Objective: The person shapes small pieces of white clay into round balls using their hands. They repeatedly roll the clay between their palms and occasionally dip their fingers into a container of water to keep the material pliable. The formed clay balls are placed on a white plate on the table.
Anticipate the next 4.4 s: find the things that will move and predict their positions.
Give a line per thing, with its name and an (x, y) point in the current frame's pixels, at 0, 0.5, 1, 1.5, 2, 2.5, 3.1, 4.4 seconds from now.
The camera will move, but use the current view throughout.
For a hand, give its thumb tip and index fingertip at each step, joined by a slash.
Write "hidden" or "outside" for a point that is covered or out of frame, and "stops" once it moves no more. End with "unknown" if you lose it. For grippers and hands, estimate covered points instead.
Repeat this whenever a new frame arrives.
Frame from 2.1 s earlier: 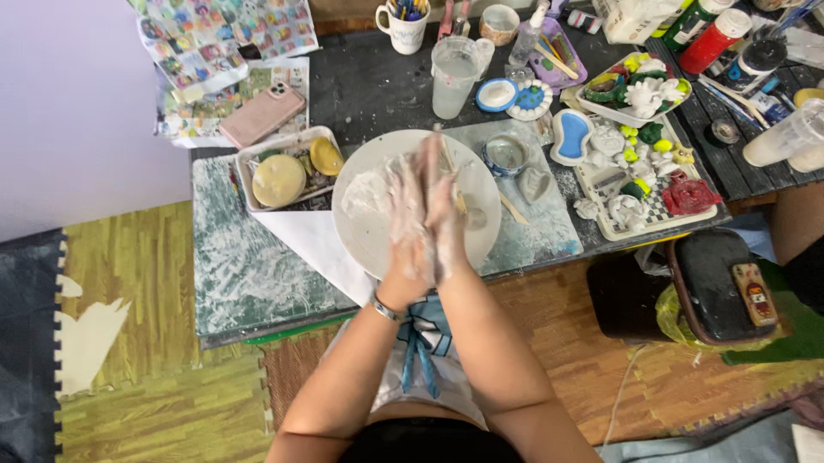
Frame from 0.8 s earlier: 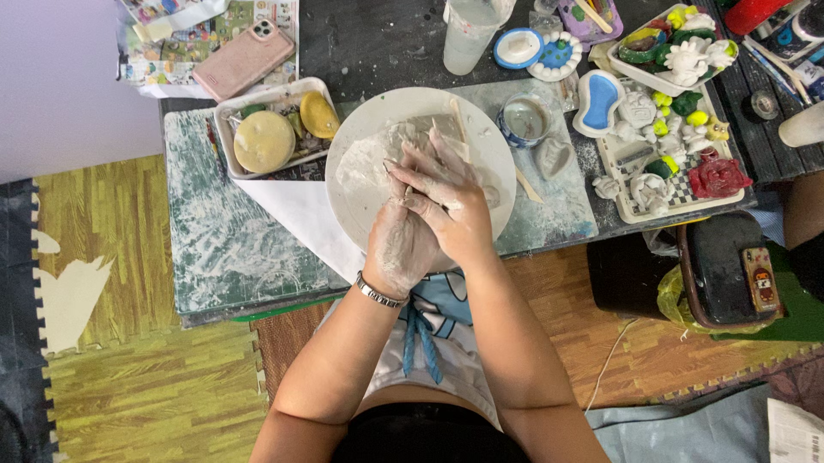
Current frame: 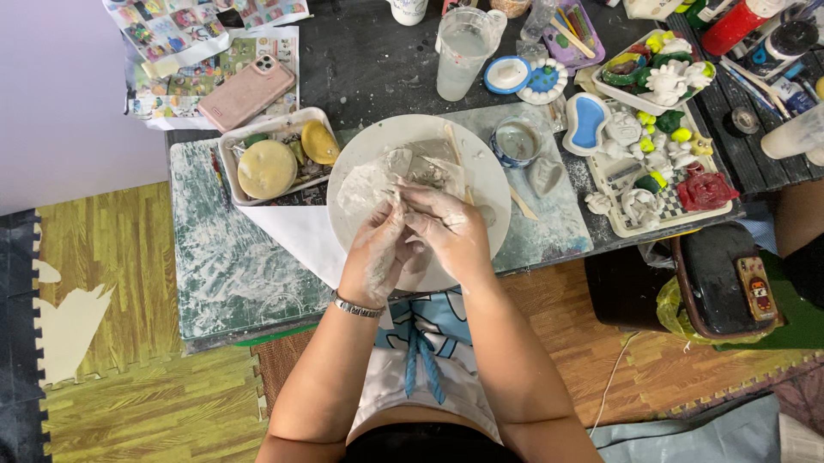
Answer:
small white clay piece: (398, 199) (412, 212) hidden hidden hidden (416, 174) (417, 243) (423, 254)
left hand: (397, 211)/(413, 196) (400, 216)/(412, 210) (380, 210)/(391, 213) (392, 221)/(402, 221) (393, 220)/(401, 220) (385, 224)/(391, 223) (411, 246)/(422, 241) (425, 253)/(433, 255)
right hand: (407, 215)/(402, 190) (412, 218)/(412, 199) (436, 194)/(430, 173) (417, 219)/(411, 194) (434, 184)/(435, 162) (422, 188)/(421, 161) (420, 248)/(419, 227) (425, 254)/(437, 246)

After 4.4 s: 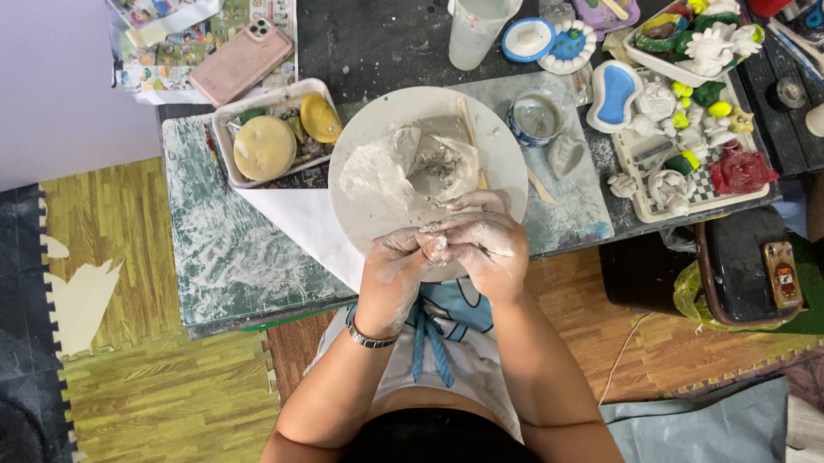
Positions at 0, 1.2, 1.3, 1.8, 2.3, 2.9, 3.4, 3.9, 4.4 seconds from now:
left hand: (439, 243)/(447, 245) (424, 254)/(440, 247) (424, 239)/(441, 236) (354, 202)/(411, 180) (402, 229)/(456, 174) (408, 150)/(483, 117) (430, 167)/(493, 132) (452, 185)/(499, 160) (454, 205)/(472, 174)
right hand: (438, 246)/(451, 237) (429, 268)/(425, 245) (429, 257)/(430, 235) (402, 259)/(397, 232) (453, 265)/(486, 169) (489, 167)/(520, 77) (545, 141)/(594, 80) (547, 133)/(592, 73) (564, 177)/(529, 137)

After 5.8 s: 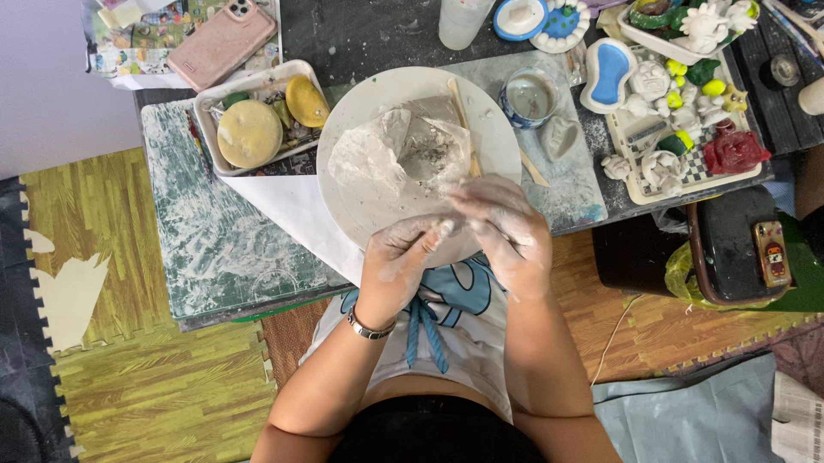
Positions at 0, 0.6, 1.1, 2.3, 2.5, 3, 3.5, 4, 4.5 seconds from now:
left hand: (444, 230)/(451, 222) (442, 254)/(445, 251) (432, 242)/(435, 239) (439, 233)/(430, 223) (437, 234)/(434, 228) (427, 223)/(444, 226) (379, 204)/(395, 207) stops
right hand: (468, 220)/(457, 201) (455, 256)/(440, 238) (455, 255)/(443, 234) (445, 251)/(441, 230) (447, 247)/(441, 228) (444, 243)/(446, 216) (474, 221)/(468, 212) (455, 199)/(456, 185) (466, 190)/(465, 182)

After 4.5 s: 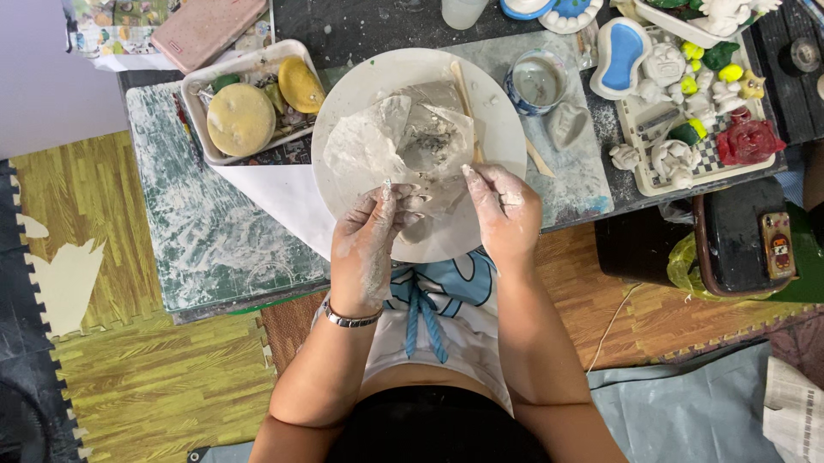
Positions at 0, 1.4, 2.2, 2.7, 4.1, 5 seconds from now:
left hand: (384, 196)/(401, 189) (396, 206)/(413, 197) (436, 238)/(439, 236) (439, 244)/(440, 247) (413, 214)/(415, 183) (362, 222)/(427, 148)
right hand: (472, 177)/(471, 168) (483, 180)/(483, 185) (441, 249)/(432, 217) (445, 245)/(447, 234) (459, 214)/(453, 199) (441, 248)/(478, 144)

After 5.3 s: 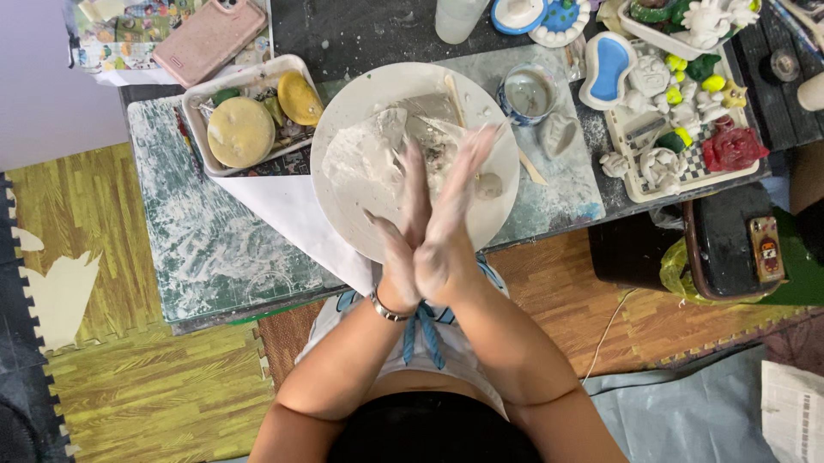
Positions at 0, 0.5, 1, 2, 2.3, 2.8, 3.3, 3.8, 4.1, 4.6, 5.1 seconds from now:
left hand: (369, 215)/(415, 141) (370, 211)/(427, 146) (372, 200)/(449, 156) (413, 215)/(438, 208) (414, 230)/(446, 242) (407, 222)/(453, 232) (427, 240)/(444, 253) (429, 255)/(441, 252) (432, 268)/(447, 270) (426, 261)/(445, 267) (424, 262)/(417, 224)
right hand: (409, 234)/(463, 148) (418, 264)/(473, 164) (440, 238)/(484, 150) (444, 230)/(445, 190) (432, 256)/(427, 228) (432, 253)/(434, 229) (426, 265)/(433, 234) (435, 286)/(419, 237) (431, 279)/(424, 249) (428, 274)/(418, 242) (496, 230)/(487, 218)

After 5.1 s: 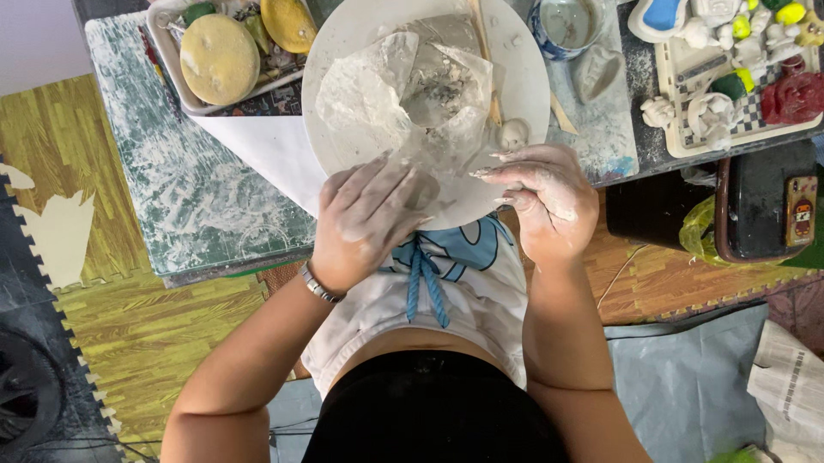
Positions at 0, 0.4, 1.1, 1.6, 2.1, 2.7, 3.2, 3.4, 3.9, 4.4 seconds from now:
larger white clay ball: (422, 190) (418, 196) (407, 264) (431, 249) (429, 278) (432, 293) (447, 294) (441, 289) stops
small white clay piece: hidden (521, 206) (501, 231) (483, 251) (453, 285) (460, 294) (465, 301) (462, 299) hidden hidden
left hand: (417, 220)/(410, 175) (429, 217)/(405, 173) (401, 301)/(418, 235) (411, 268)/(435, 219) (422, 304)/(439, 241) (430, 321)/(447, 260) (437, 322)/(454, 269) (437, 318)/(453, 265) (439, 307)/(457, 260) (441, 310)/(462, 262)
right hand: (506, 187)/(496, 172) (517, 201)/(505, 200) (480, 276)/(485, 242) (474, 263)/(473, 229) (441, 304)/(441, 263) (436, 309)/(427, 281) (466, 323)/(451, 272) (467, 325)/(454, 277) (462, 301)/(462, 276) (466, 312)/(464, 279)

